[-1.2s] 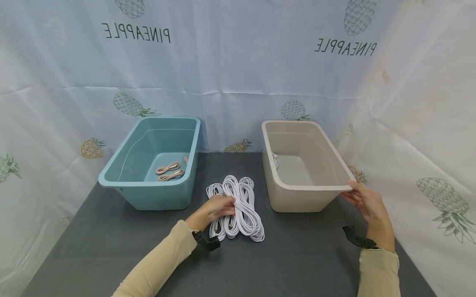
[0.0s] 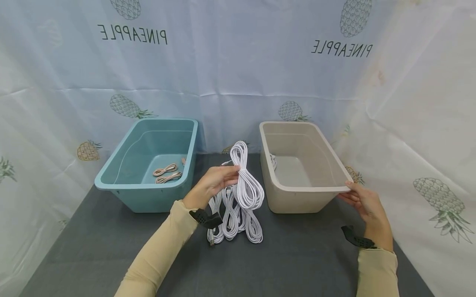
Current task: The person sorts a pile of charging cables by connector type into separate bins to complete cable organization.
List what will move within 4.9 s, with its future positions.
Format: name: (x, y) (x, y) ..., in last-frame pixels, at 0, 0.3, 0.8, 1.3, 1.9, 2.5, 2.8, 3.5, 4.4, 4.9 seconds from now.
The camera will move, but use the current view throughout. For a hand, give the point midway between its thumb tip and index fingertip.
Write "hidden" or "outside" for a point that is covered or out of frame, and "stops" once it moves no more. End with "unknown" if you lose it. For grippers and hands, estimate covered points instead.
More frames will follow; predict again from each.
coiled white cable: (245, 176) (251, 167) (264, 153) (280, 141) (276, 170) stops
left hand: (239, 170) (244, 160) (258, 146) (276, 132) (267, 144) (256, 161) (248, 171) (235, 186) (230, 192) (232, 192)

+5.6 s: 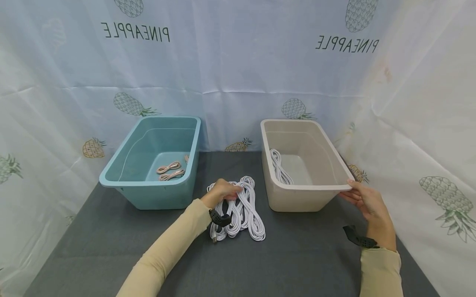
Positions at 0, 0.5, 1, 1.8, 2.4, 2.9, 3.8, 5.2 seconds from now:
coiled white cable: (250, 211) (250, 211) (248, 212) (248, 202) (246, 188) (248, 176) (271, 156) (289, 171)
left hand: (239, 191) (241, 195) (240, 194) (237, 181) (233, 166) (234, 155) (256, 135) (272, 137)

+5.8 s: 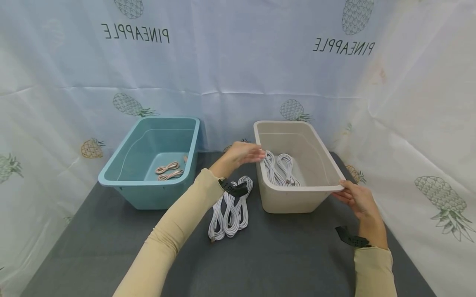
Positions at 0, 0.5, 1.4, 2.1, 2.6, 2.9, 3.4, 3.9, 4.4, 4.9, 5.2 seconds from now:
coiled white cable: (216, 214) (216, 214) (216, 214) (216, 214) (216, 214) (216, 214) (216, 214) (219, 211) (222, 212) (219, 206) (221, 203)
left hand: (262, 148) (255, 158) (237, 184) (217, 202) (210, 209) (209, 211) (212, 209) (217, 209) (221, 211) (218, 204) (220, 200)

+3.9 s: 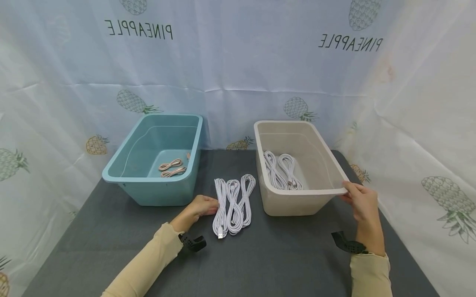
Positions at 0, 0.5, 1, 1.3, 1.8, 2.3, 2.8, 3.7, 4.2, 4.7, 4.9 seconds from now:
coiled white cable: (221, 209) (224, 210) (221, 204) (223, 201) (232, 191) (243, 173) (254, 158) (274, 147) (286, 144) (285, 171) (285, 171)
left hand: (219, 207) (224, 209) (221, 203) (223, 198) (231, 187) (241, 170) (252, 154) (274, 143) (284, 140) (281, 143) (279, 145)

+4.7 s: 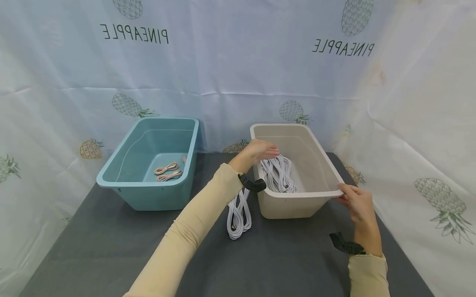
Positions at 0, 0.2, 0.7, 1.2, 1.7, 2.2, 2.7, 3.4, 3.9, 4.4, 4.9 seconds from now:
coiled white cable: (234, 212) (234, 212) (234, 212) (234, 212) (234, 212) (234, 212) (234, 212) (233, 211) (235, 210) (230, 206) (229, 200)
left hand: (276, 146) (275, 148) (266, 153) (254, 164) (255, 167) (223, 201) (225, 208) (231, 209) (235, 209) (229, 204) (226, 197)

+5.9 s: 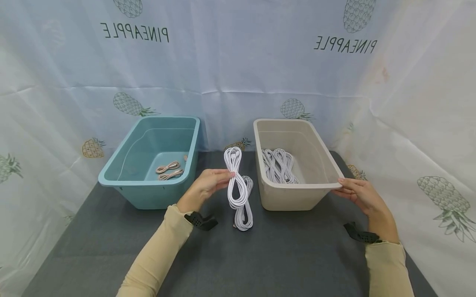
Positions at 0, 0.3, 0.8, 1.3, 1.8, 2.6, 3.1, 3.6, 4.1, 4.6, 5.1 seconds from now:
coiled white cable: (236, 177) (239, 171) (248, 159) (267, 147) (276, 145) (289, 160) (293, 167) stops
left hand: (232, 175) (236, 167) (245, 155) (266, 145) (275, 142) (292, 140) (286, 145) (271, 147) (257, 158) (248, 168) (239, 181)

